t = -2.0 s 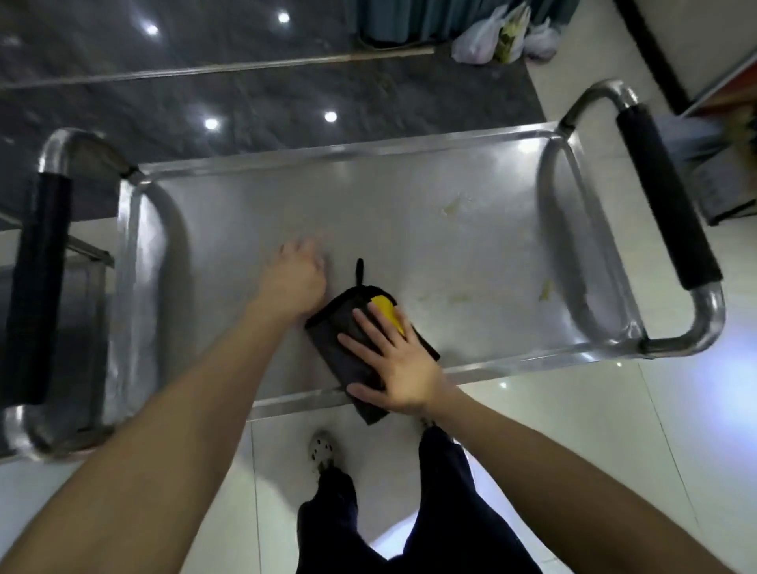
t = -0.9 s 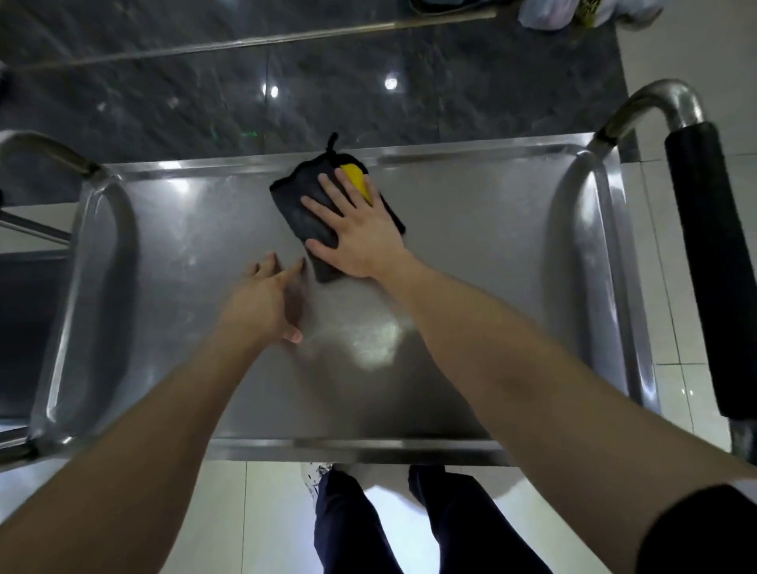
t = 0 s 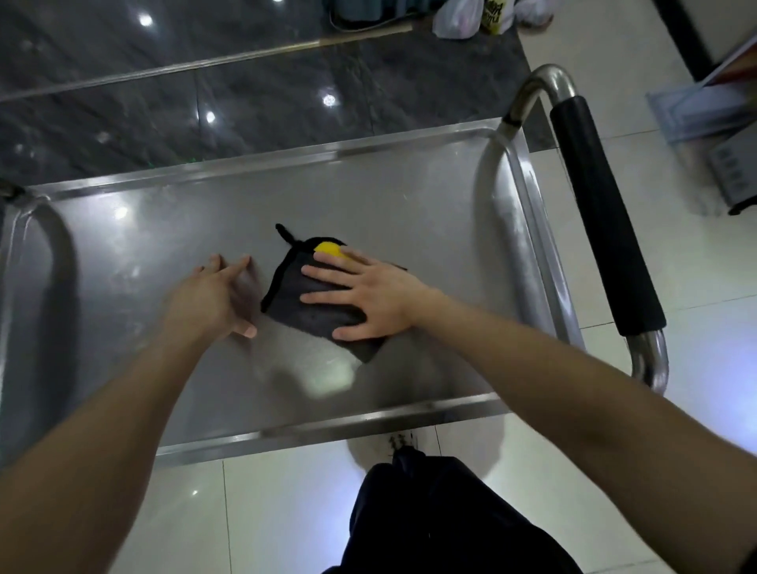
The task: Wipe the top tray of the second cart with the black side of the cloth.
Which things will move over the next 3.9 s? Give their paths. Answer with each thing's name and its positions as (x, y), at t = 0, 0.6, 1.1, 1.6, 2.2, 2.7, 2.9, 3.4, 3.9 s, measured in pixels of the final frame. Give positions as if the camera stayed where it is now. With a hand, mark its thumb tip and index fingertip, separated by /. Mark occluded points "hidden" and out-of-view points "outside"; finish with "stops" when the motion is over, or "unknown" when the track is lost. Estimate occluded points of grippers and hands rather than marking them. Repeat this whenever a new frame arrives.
yellow and black cleaning cloth: (326, 293) (442, 295) (406, 336) (433, 162) (366, 340) (265, 354) (164, 411) (159, 425) outside
left hand: (262, 339)/(248, 254) (263, 336)/(250, 253) (262, 332)/(248, 251) (258, 328)/(246, 247) (220, 310)/(188, 276) (117, 442)/(96, 375) (115, 451)/(94, 384) (108, 456)/(122, 432) outside
right hand: (330, 329)/(305, 289) (404, 313)/(435, 270) (401, 377)/(388, 326) (393, 180)/(416, 143) (316, 352)/(358, 308) (221, 383)/(249, 328) (128, 488)/(140, 408) (199, 475)/(186, 436) outside

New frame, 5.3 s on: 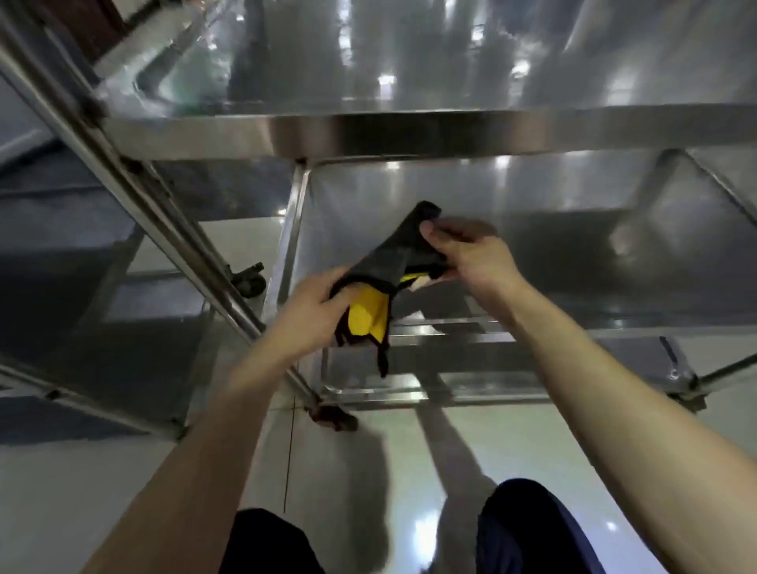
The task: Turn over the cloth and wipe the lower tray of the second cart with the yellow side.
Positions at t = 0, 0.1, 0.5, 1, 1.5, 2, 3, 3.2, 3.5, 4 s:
yellow and black cleaning cloth: (386, 278) (387, 276) (395, 322) (407, 359) (425, 370) (423, 387) (382, 400) (375, 325) (365, 311) (382, 312)
left hand: (358, 284)/(371, 286) (345, 263)/(351, 289) (384, 246)/(380, 290) (338, 254)/(340, 283) (369, 347)/(373, 340) (409, 313)/(419, 299) (352, 347)/(350, 345) (356, 249)/(364, 235) (288, 303)/(271, 293) (233, 235)/(227, 265)
right hand: (424, 227)/(424, 227) (446, 223)/(439, 224) (357, 341)/(388, 297) (451, 281)/(439, 279) (470, 299)/(483, 263) (442, 285)/(452, 262) (430, 346)/(438, 334) (430, 221)/(433, 213) (382, 307)/(400, 282) (345, 317)/(361, 272)

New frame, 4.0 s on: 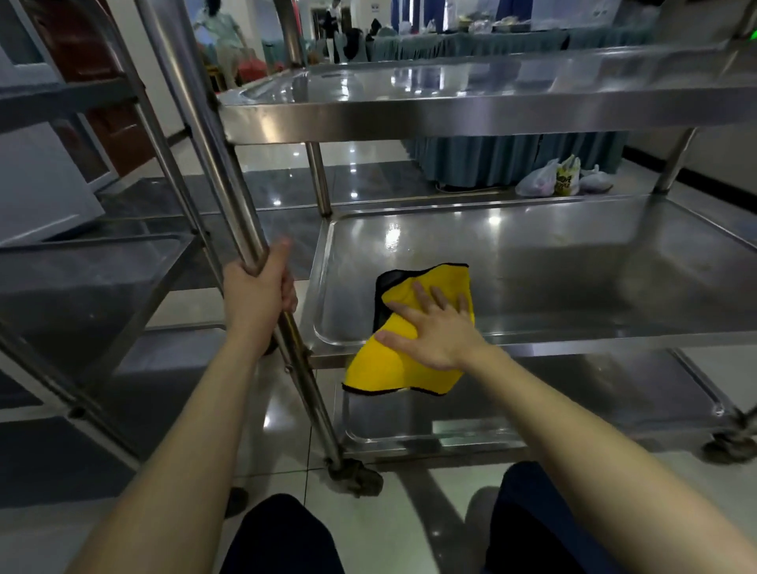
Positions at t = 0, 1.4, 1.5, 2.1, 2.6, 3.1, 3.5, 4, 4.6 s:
yellow and black cleaning cloth: (414, 329) (437, 318) (483, 317) (517, 315) (629, 312) (626, 305) (686, 302) (581, 305) (683, 301)
left hand: (288, 237)/(279, 267) (283, 237)/(286, 269) (285, 237)/(284, 261) (473, 279)/(462, 279) (495, 311)/(483, 302) (479, 313)/(473, 292) stops
right hand: (381, 329)/(390, 296) (419, 310)/(415, 289) (465, 307)/(461, 285) (489, 303)/(485, 279) (597, 285)/(602, 267) (603, 284)/(591, 267) (654, 275)/(659, 260) (562, 288)/(549, 271) (658, 278)/(659, 261)

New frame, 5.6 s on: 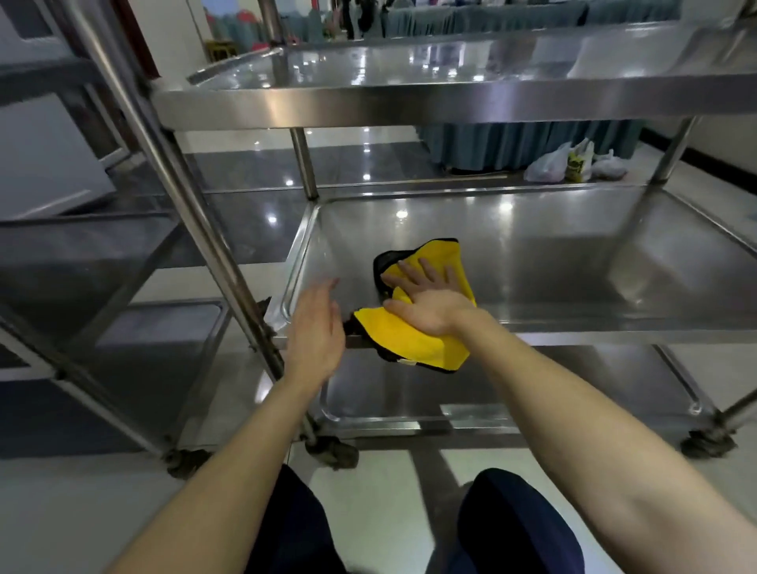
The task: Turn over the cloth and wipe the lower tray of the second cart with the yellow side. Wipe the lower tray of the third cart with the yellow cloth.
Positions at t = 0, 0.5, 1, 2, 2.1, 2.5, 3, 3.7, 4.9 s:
yellow and black cleaning cloth: (420, 305) (352, 297) (336, 315) (308, 267) (281, 177) hidden hidden hidden outside
left hand: (332, 302)/(334, 283) (236, 291)/(247, 301) (236, 286)/(244, 295) (271, 277)/(272, 242) (220, 196)/(243, 133) unknown
right hand: (385, 297)/(386, 274) (310, 292)/(319, 263) (315, 357)/(299, 307) (345, 365)/(355, 161) (462, 176)/(504, 89) unknown

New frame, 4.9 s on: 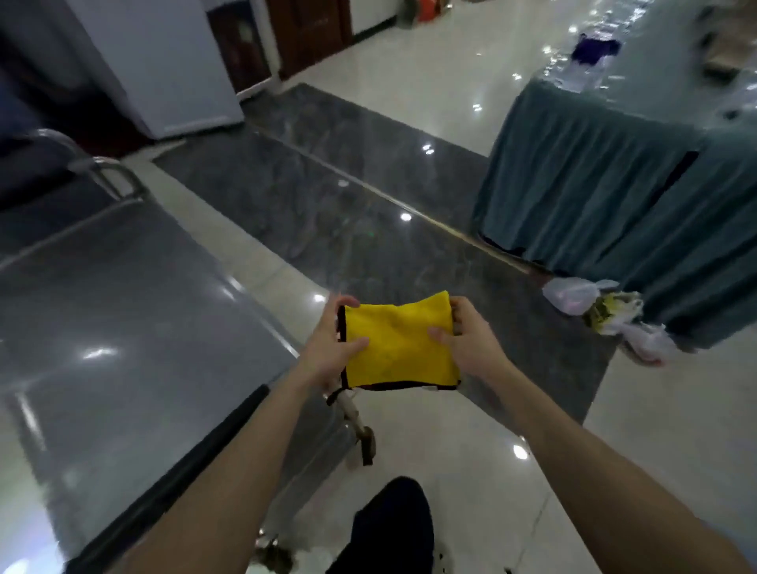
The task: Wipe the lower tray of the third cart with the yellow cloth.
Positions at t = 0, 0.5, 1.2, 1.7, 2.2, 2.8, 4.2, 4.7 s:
yellow and black cleaning cloth: (399, 344) (337, 262) (322, 307) (337, 339) (300, 395) (286, 406) (221, 373) (294, 422)
left hand: (368, 340)/(359, 306) (332, 291)/(315, 270) (345, 316)/(317, 334) (358, 346)/(334, 369) (321, 397)/(311, 403) (328, 414)/(341, 425) (329, 422)/(340, 415) (328, 419)/(342, 417)
right hand: (425, 327)/(440, 303) (341, 231)/(335, 222) (306, 287)/(298, 297) (334, 318)/(309, 332) (295, 388)/(278, 392) (309, 421)/(278, 440) (234, 394)/(203, 402) (321, 431)/(297, 458)

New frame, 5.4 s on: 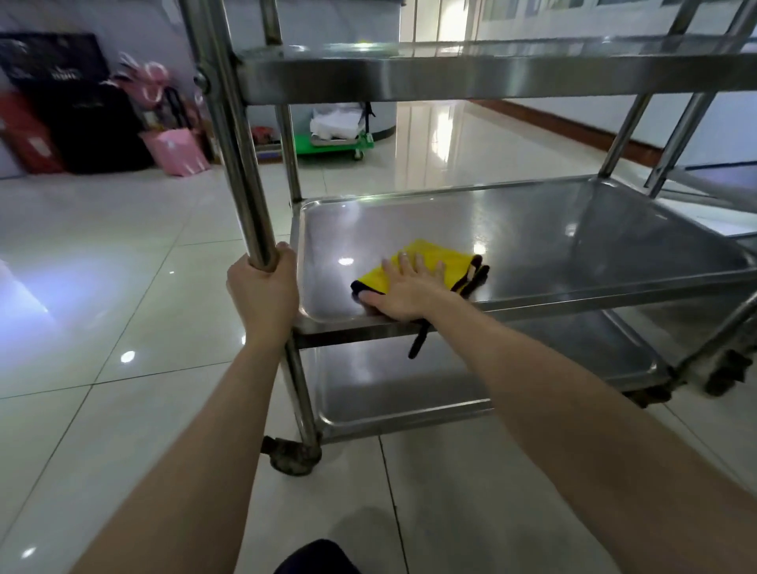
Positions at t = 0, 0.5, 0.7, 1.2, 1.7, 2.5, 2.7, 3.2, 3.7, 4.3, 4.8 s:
yellow and black cleaning cloth: (421, 275) (435, 289) (496, 271) (363, 272) (386, 242) (384, 289) (477, 245) (510, 261) (552, 234) (570, 243) (614, 236)
left hand: (283, 246)/(275, 283) (278, 246)/(277, 277) (276, 242)/(273, 270) (260, 263)/(250, 267) (260, 264)/(253, 266) (255, 267)/(244, 269) (259, 269)/(238, 265) (460, 276)/(441, 270) (471, 276)/(454, 270) (465, 278)/(448, 269) (559, 261)/(532, 257)
right hand: (361, 294)/(390, 263) (401, 288)/(404, 255) (464, 266)/(468, 240) (310, 276)/(309, 254) (354, 247)/(345, 231) (367, 313)/(333, 299) (451, 253)/(431, 236) (480, 271)/(463, 250) (529, 231)/(518, 218) (549, 240)/(534, 224) (586, 229)/(577, 215)

